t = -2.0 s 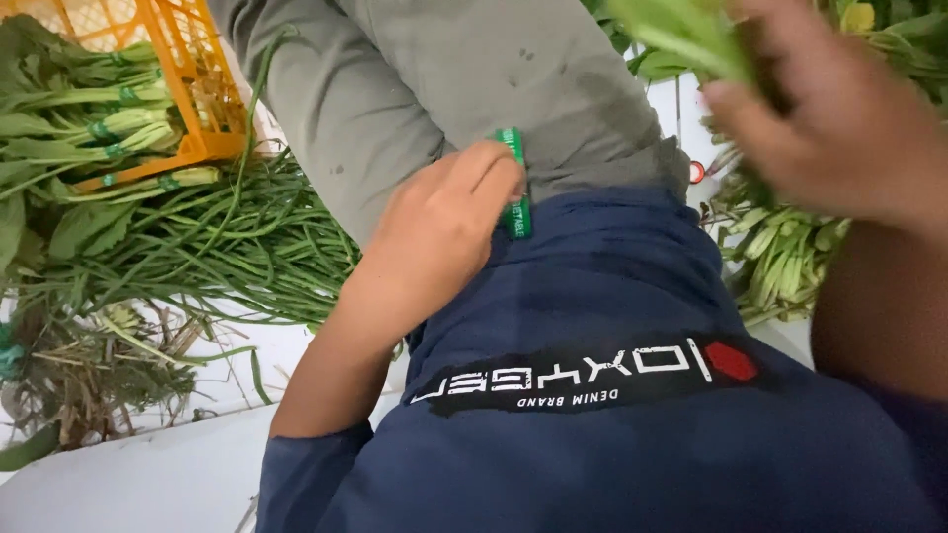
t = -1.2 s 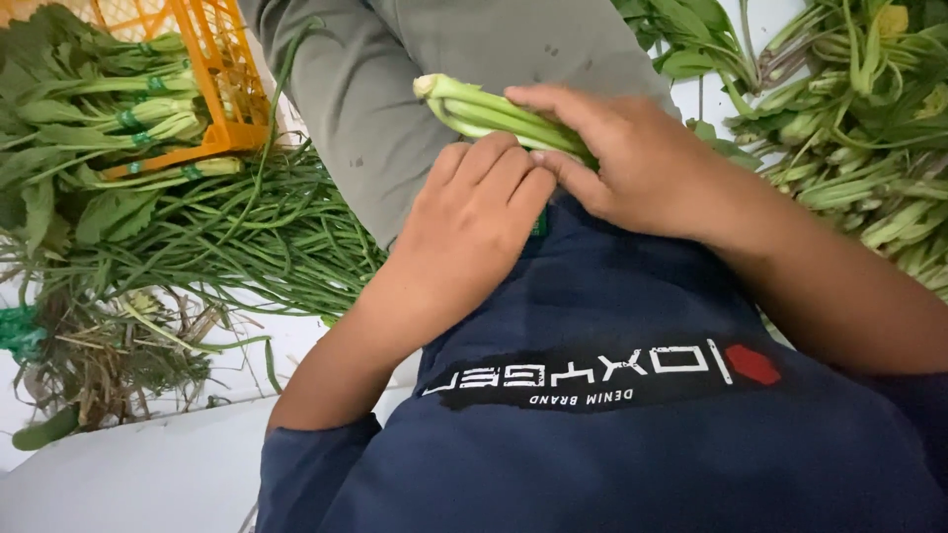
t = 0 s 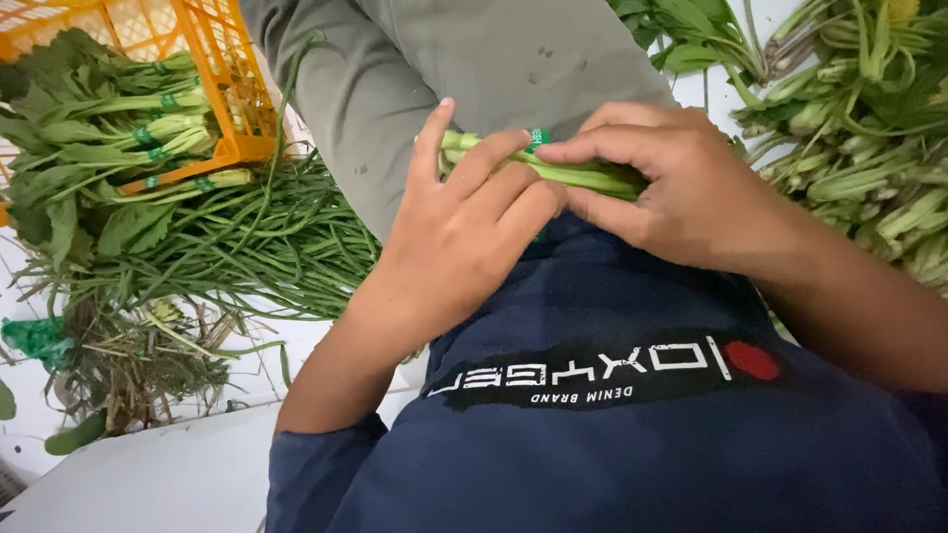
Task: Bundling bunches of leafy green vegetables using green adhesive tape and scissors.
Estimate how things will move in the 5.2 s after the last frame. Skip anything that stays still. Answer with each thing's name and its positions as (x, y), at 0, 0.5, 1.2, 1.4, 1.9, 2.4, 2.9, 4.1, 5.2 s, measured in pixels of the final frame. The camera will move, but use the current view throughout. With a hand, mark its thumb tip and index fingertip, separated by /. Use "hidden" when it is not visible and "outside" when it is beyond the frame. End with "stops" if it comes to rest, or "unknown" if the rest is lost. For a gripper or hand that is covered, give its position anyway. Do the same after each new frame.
bunch of leafy greens with thick pale stalks: (570, 175) (587, 183) (585, 186) (577, 188) (562, 180) (560, 165) (545, 179) (536, 176) (523, 211)
roll of green printed tape: (536, 185) (538, 189) (539, 188) (536, 189) (532, 193) (536, 194) (533, 180) (530, 174) (525, 167)
left hand: (544, 195)/(551, 187) (542, 210)/(545, 193) (535, 197)/(527, 174) (529, 207)/(525, 171) (486, 229)/(474, 110) (549, 239)/(539, 130) (552, 235)/(537, 127) (553, 226)/(533, 126) (551, 217)/(522, 119)
right hand: (572, 199)/(546, 158) (571, 206)/(544, 174) (562, 206)/(548, 174) (558, 210)/(551, 184) (554, 200)/(537, 168) (553, 191)/(536, 143) (548, 200)/(535, 165) (550, 185)/(547, 160) (551, 208)/(529, 178)

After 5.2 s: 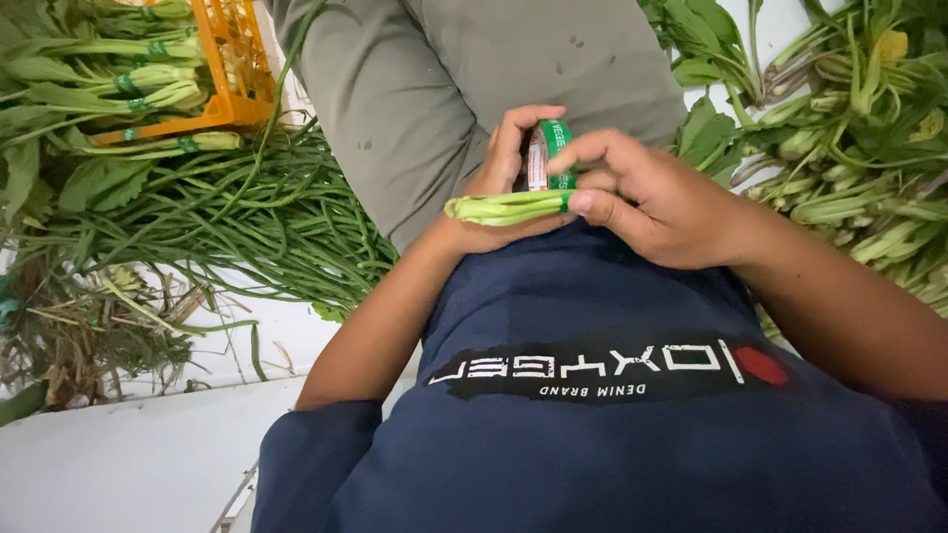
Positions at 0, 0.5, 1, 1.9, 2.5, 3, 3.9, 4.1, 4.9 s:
bunch of leafy greens with thick pale stalks: (551, 203) (548, 196) (582, 201) (554, 257) (563, 262) (567, 262) (553, 224) (548, 224) (560, 229)
roll of green printed tape: (550, 160) (547, 160) (547, 160) (529, 150) (546, 147) (542, 152) (517, 119) (510, 113) (519, 130)
left hand: (568, 214)/(552, 111) (566, 213)/(552, 112) (558, 221)/(553, 112) (578, 208)/(521, 76) (607, 212)/(549, 88) (604, 223)/(544, 89) (577, 172)/(497, 41) (568, 169)/(483, 36) (584, 179)/(493, 46)
right hand: (581, 203)/(560, 170) (579, 194)/(582, 184) (573, 220)/(575, 190) (576, 265)/(594, 246) (599, 265)/(603, 255) (602, 267)/(610, 239) (599, 222)/(587, 218) (589, 212)/(583, 204) (604, 222)/(603, 205)

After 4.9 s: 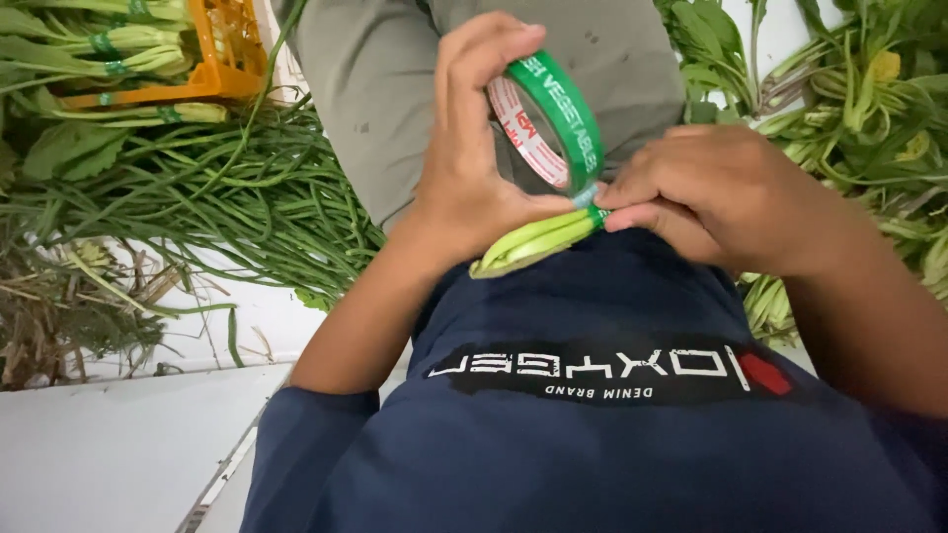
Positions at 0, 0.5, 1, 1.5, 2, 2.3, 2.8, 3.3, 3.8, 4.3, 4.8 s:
bunch of leafy greens with thick pale stalks: (575, 227) (594, 210) (567, 234) (595, 237) (588, 221) (586, 201) (592, 189) (603, 190) (649, 110) (635, 64) (618, 73)
roll of green printed tape: (544, 124) (538, 119) (544, 125) (546, 135) (536, 147) (541, 149) (549, 142) (549, 142) (558, 197) (543, 174) (545, 176)
left hand: (601, 179)/(530, 35) (584, 176)/(521, 36) (595, 187)/(531, 43) (605, 195)/(537, 47) (577, 209)/(524, 71) (540, 254)/(524, 90) (554, 219)/(546, 191) (566, 201)/(554, 177) (563, 179)/(548, 150) (536, 172)/(520, 145) (529, 155)/(518, 142)
right hand: (619, 222)/(621, 205) (598, 230)/(605, 193) (612, 211)/(607, 216) (620, 239)/(609, 225) (599, 241)/(584, 212) (580, 225)/(571, 204) (577, 206)/(575, 203) (588, 230)/(598, 170) (688, 91)/(671, 63) (795, 10)/outside (697, 204)/(699, 187)

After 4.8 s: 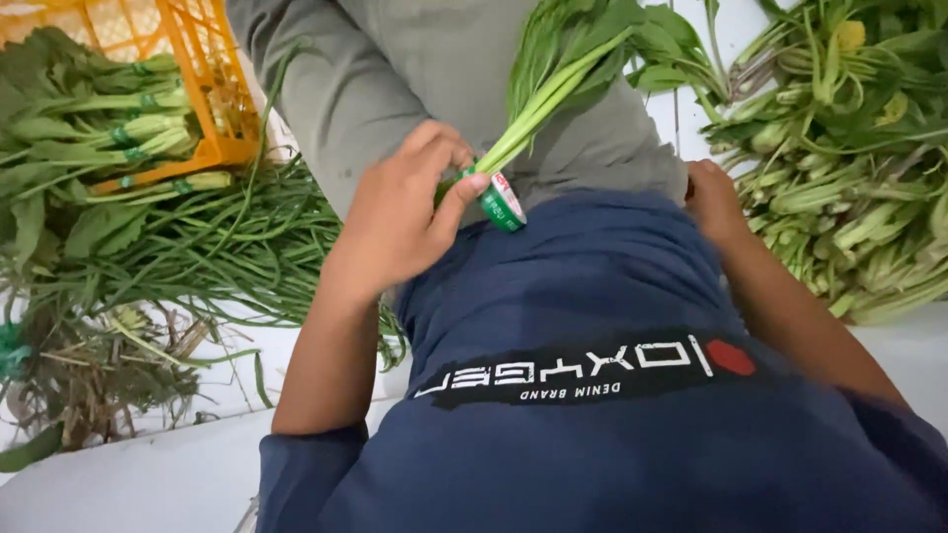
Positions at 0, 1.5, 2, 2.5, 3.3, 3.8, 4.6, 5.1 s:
bunch of leafy greens with thick pale stalks: (545, 96) (555, 120) (548, 131) (542, 124) (507, 51) (454, 27) (331, 7) hidden
roll of green printed tape: (496, 198) (492, 219) (494, 222) (492, 213) (499, 192) (522, 183) (546, 160) (556, 159)
black and orange scissors: hidden (578, 180) (552, 179) (553, 186) (539, 164) (568, 168) (606, 115) (621, 119)
left hand: (476, 182)/(465, 171) (476, 180)/(464, 177) (477, 177)/(462, 177) (476, 160)/(463, 166) (457, 136)/(470, 143) (438, 107)/(468, 139) (307, 73)/(345, 82) unknown
right hand: (677, 197)/(676, 180) (639, 202)/(605, 167) (613, 197)/(574, 159) (615, 209)/(578, 169) (544, 200)/(530, 126) (540, 212)/(553, 153) (584, 176)/(598, 120) (595, 172)/(607, 119)

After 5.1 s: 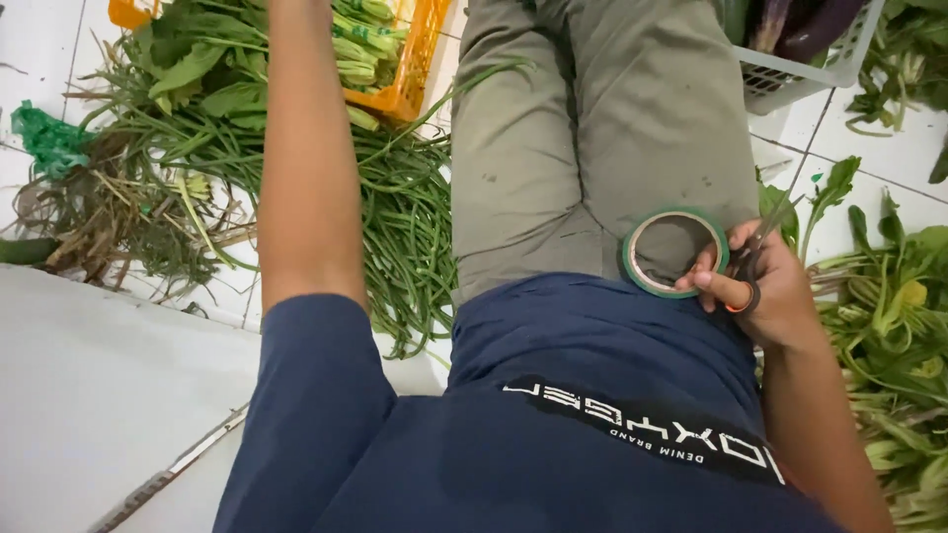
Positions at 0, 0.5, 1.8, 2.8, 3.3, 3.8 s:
roll of green printed tape: (674, 253) (673, 256) (708, 248) (677, 284) (680, 283) (684, 278)
black and orange scissors: (751, 249) (749, 252) (744, 291) (722, 280) (716, 272) (722, 263)
right hand: (705, 279)/(736, 244) (705, 285)/(733, 248) (675, 322)/(743, 261) (684, 305)/(713, 263) (680, 307)/(703, 253) (684, 300)/(705, 247)

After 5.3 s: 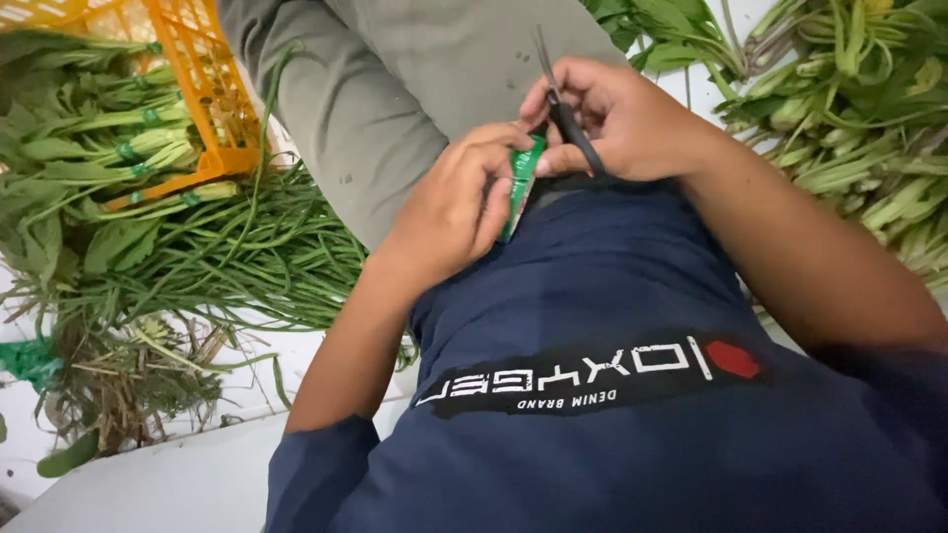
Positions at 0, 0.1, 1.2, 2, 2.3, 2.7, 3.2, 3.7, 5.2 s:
roll of green printed tape: (520, 185) (518, 183) (502, 188) (496, 192) (494, 195) (496, 192) (502, 189) (503, 194) (495, 186)
black and orange scissors: (557, 104) (555, 100) (701, 185) (701, 185) (701, 185) hidden hidden hidden hidden
bunch of leafy greens with thin stalks: (693, 33) (693, 33) (698, 35) outside (793, 49) (734, 15) (540, 107) (542, 124) (523, 156)
left hand: (509, 186)/(509, 168) (507, 180)/(505, 165) (476, 157)/(466, 153) (470, 161)/(460, 160) (473, 155)/(460, 163) (475, 164)/(464, 155) (495, 167)/(484, 156) (495, 153)/(483, 153) (504, 195)/(475, 136)
right hand: (549, 171)/(533, 111) (546, 169)/(531, 108) (736, 90)/(745, 73) outside outside (708, 21)/outside (522, 126)/(497, 93) (515, 146)/(491, 134) (508, 175)/(498, 151)

